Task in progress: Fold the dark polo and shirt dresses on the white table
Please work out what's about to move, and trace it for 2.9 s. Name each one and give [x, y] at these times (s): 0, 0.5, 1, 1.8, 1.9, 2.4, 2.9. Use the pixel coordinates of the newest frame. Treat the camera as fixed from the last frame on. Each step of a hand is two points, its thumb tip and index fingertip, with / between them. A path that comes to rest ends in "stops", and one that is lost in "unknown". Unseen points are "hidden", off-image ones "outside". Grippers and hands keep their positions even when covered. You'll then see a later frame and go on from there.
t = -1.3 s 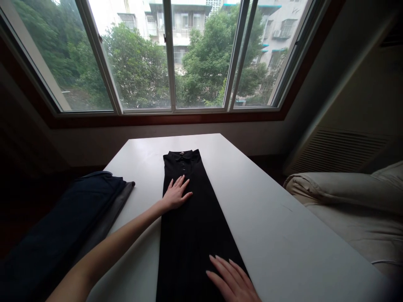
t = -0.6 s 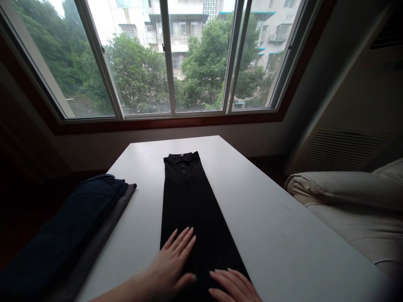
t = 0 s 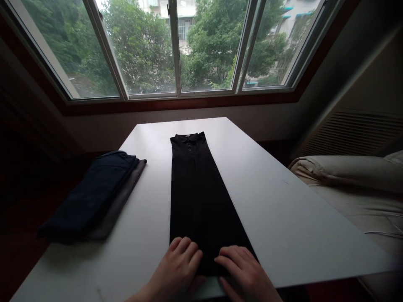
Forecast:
left hand: [204, 277]/[201, 261] [207, 263]/[207, 269] [211, 276]/[213, 279] outside/[213, 263] outside/[213, 263] outside/[215, 276] [189, 271]/[199, 259]
right hand: [224, 270]/[216, 262] [228, 268]/[218, 264] [230, 269]/[222, 264] [225, 273]/[215, 258] [226, 268]/[216, 262] [227, 274]/[215, 271] [241, 270]/[218, 261]

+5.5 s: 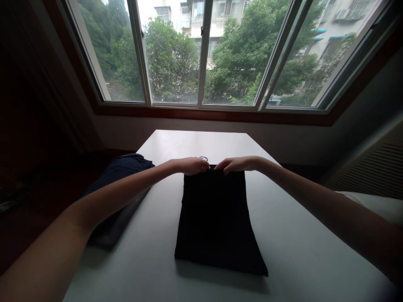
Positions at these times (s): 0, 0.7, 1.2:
black polo dress: [217, 218] [214, 205] [214, 205]
left hand: [204, 170]/[208, 173] [200, 159]/[201, 160] [198, 160]/[195, 162]
right hand: [226, 174]/[214, 174] [218, 164]/[208, 162] [215, 166]/[214, 164]

